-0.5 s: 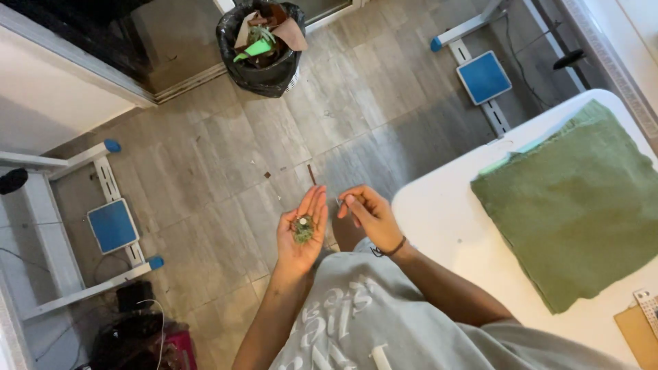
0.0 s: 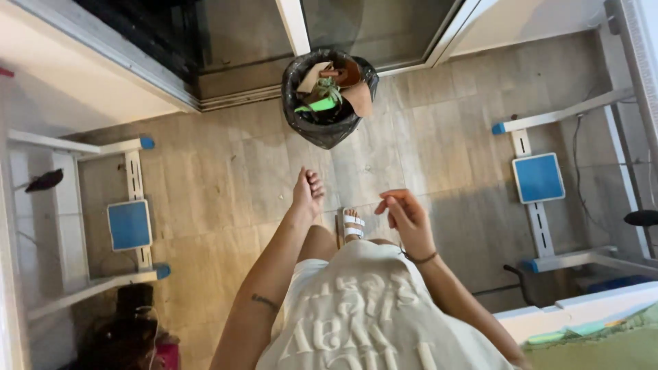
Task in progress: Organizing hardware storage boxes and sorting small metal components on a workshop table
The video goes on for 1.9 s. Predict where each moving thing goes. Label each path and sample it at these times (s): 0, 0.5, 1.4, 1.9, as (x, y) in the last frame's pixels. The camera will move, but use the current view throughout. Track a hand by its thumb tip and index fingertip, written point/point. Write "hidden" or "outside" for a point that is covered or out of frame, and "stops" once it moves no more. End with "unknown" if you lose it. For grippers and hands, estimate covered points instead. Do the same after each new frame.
left hand: (304, 169)/(309, 178) (297, 77)/(316, 91) (376, 307)/(419, 310) (422, 338)/(434, 339)
right hand: (390, 203)/(382, 199) (437, 159)/(432, 158) outside/(434, 342) outside

